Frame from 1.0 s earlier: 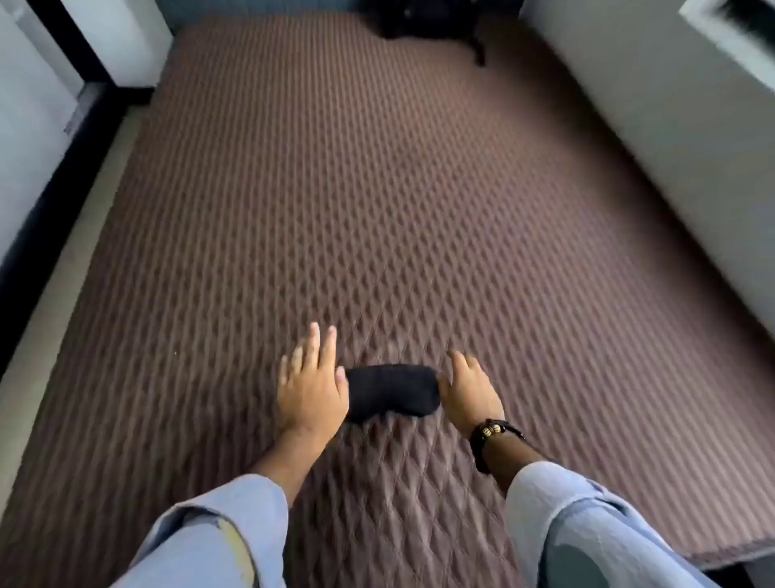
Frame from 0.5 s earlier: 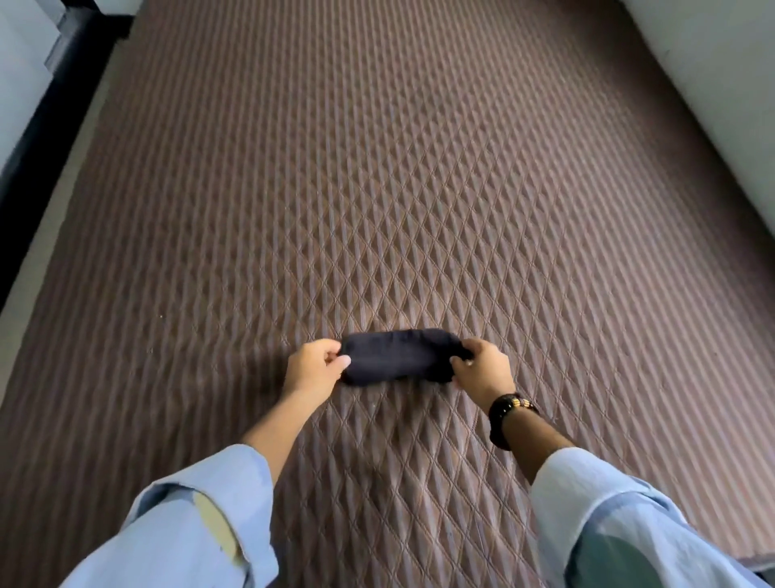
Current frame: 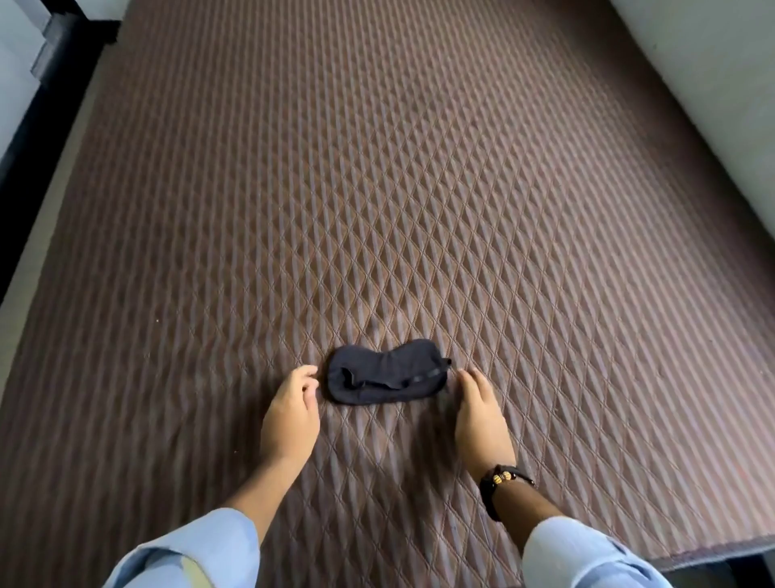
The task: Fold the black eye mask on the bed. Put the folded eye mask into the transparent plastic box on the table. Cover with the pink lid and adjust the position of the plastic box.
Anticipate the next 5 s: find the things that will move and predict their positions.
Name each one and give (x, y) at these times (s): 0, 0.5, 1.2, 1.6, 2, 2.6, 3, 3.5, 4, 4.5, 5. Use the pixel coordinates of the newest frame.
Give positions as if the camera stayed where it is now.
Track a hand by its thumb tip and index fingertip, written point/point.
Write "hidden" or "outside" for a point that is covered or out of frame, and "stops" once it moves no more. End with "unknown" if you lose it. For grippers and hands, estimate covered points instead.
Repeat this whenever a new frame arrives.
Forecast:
black eye mask: (387, 372) (383, 372) (419, 368) (549, 386) hidden hidden hidden hidden hidden hidden hidden
left hand: (308, 389)/(313, 372) (327, 370)/(327, 372) (419, 389)/(429, 378) (536, 396)/(524, 398) unknown
right hand: (464, 404)/(459, 371) (432, 365)/(438, 377) (436, 361)/(431, 375) (577, 419)/(566, 408) unknown

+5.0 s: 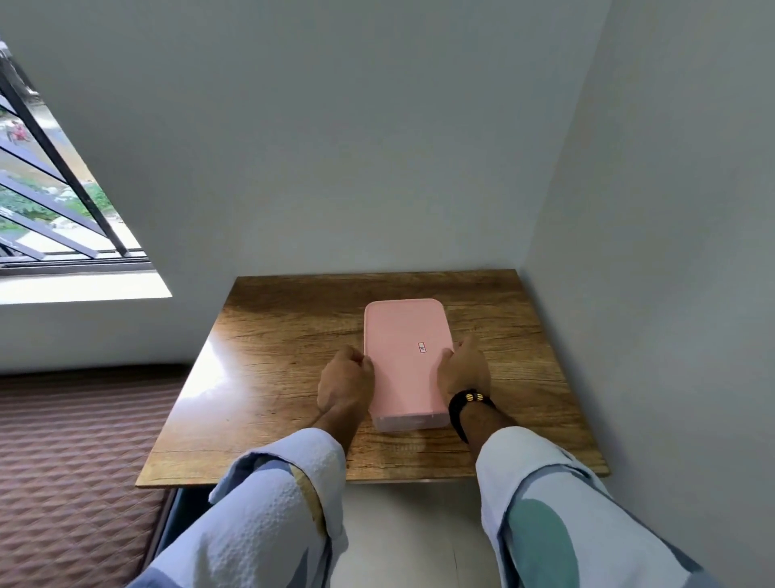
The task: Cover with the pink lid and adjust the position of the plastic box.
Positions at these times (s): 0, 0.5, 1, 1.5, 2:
left hand: (365, 353)/(366, 358) (369, 340)/(366, 348) (371, 326)/(366, 301) stops
right hand: (449, 348)/(457, 347) (453, 347)/(454, 349) (446, 327)/(448, 339) (437, 300)/(437, 311) (439, 299)/(434, 314)

